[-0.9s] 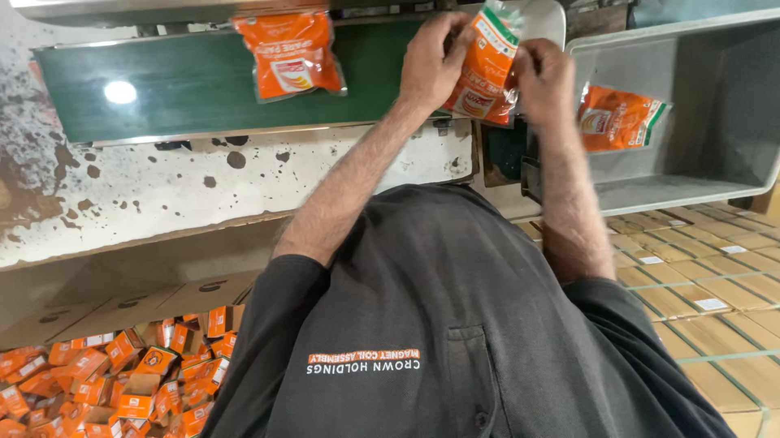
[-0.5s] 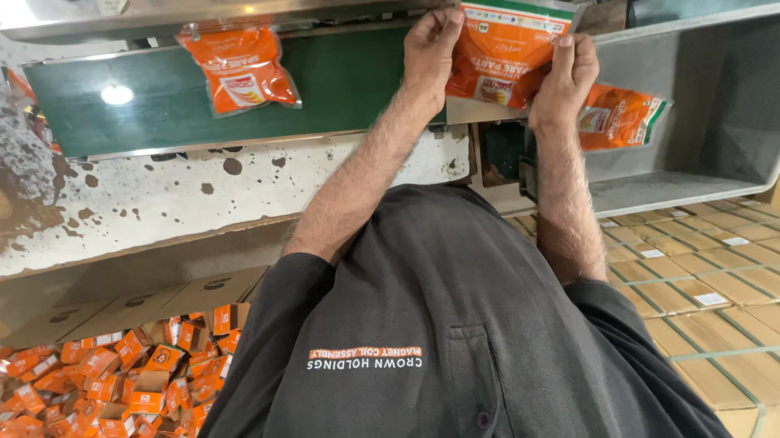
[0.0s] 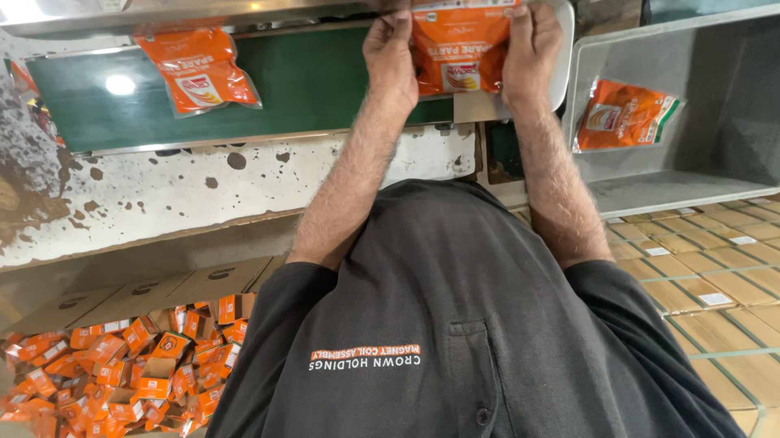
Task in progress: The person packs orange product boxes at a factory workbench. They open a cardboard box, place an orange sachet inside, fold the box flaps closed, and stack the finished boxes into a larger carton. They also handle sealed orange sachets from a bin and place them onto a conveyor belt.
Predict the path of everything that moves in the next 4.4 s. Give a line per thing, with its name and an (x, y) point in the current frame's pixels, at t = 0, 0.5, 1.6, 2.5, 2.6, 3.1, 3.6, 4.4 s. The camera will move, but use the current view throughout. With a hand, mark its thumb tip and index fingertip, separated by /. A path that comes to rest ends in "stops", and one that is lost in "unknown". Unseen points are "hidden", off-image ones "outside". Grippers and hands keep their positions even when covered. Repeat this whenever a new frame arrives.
orange spare parts sachet: (461, 46) (158, 60) stops
orange spare parts sachet: (625, 116) (625, 116) (492, 67) (509, 53) (501, 54) (455, 45) (426, 17) (426, 17)
left hand: outside/(406, 9) (297, 106)/(291, 88) (466, 40)/(467, 26) (457, 4)/(461, 16) (445, 4)/(449, 21) outside/(399, 11) (332, 126)/(339, 119) (52, 161)/(26, 174)

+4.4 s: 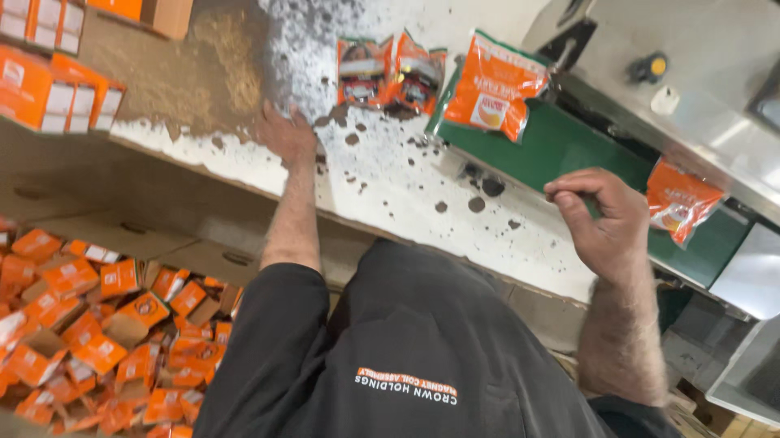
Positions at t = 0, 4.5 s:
left hand: (293, 100)/(259, 94) (315, 130)/(274, 122)

